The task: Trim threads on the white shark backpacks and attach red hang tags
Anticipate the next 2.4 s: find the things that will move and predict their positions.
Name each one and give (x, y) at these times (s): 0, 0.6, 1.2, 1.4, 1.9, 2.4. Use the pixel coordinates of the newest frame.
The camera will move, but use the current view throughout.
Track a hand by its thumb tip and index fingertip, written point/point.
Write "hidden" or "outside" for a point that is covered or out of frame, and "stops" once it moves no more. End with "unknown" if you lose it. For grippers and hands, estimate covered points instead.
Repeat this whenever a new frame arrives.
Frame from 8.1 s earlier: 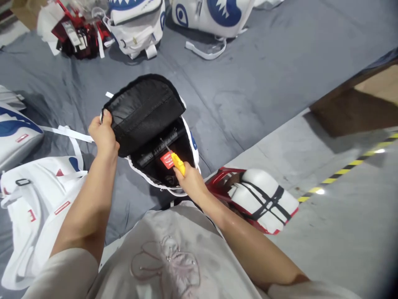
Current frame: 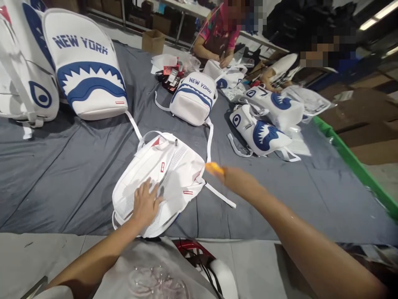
orange air blow gun: (215, 169) (236, 195) (208, 228) (184, 248) (162, 232) (179, 224)
left hand: (162, 198)/(161, 184) (165, 191)/(165, 193) (150, 193)/(149, 182) (129, 185)/(132, 187) (138, 181)/(148, 185) (141, 181)/(152, 187)
right hand: (210, 172)/(215, 178) (238, 201)/(239, 208) (210, 235)/(212, 243) (187, 259)/(189, 264) (163, 239)/(165, 242) (177, 232)/(179, 235)

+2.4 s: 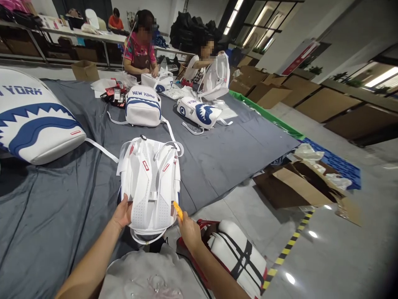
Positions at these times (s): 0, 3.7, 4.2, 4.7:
orange air blow gun: (178, 211) hidden (201, 196) (190, 229)
white shark backpack: (150, 186) (182, 178) (169, 181) (164, 176)
left hand: (129, 194)/(142, 194) (194, 185)/(191, 187) (177, 168)/(172, 175) (166, 162)/(163, 168)

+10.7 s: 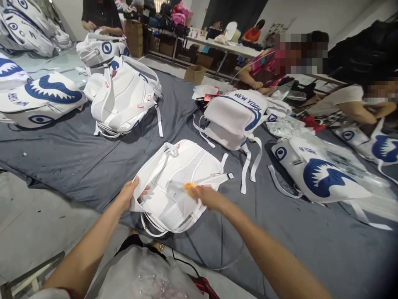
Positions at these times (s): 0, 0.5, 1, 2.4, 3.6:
orange air blow gun: (190, 189) (190, 175) (184, 169) hidden (183, 238)
left hand: (140, 176)/(146, 182) (142, 171)/(150, 178) (149, 167)/(158, 175) (181, 196)/(180, 197) (161, 182)/(168, 186)
right hand: (194, 181)/(196, 190) (191, 170)/(194, 178) (184, 165)/(189, 173) unknown

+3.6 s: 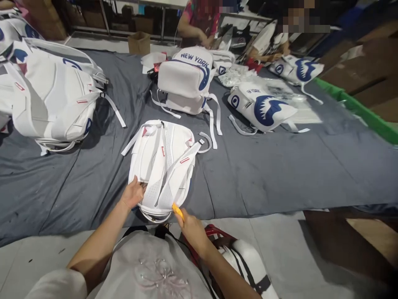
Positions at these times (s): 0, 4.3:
orange air blow gun: (178, 213) (173, 204)
white shark backpack: (162, 169) (154, 164)
left hand: (139, 175)/(148, 175) (164, 157)/(162, 160)
right hand: (181, 213)/(183, 212) (172, 205)/(180, 205)

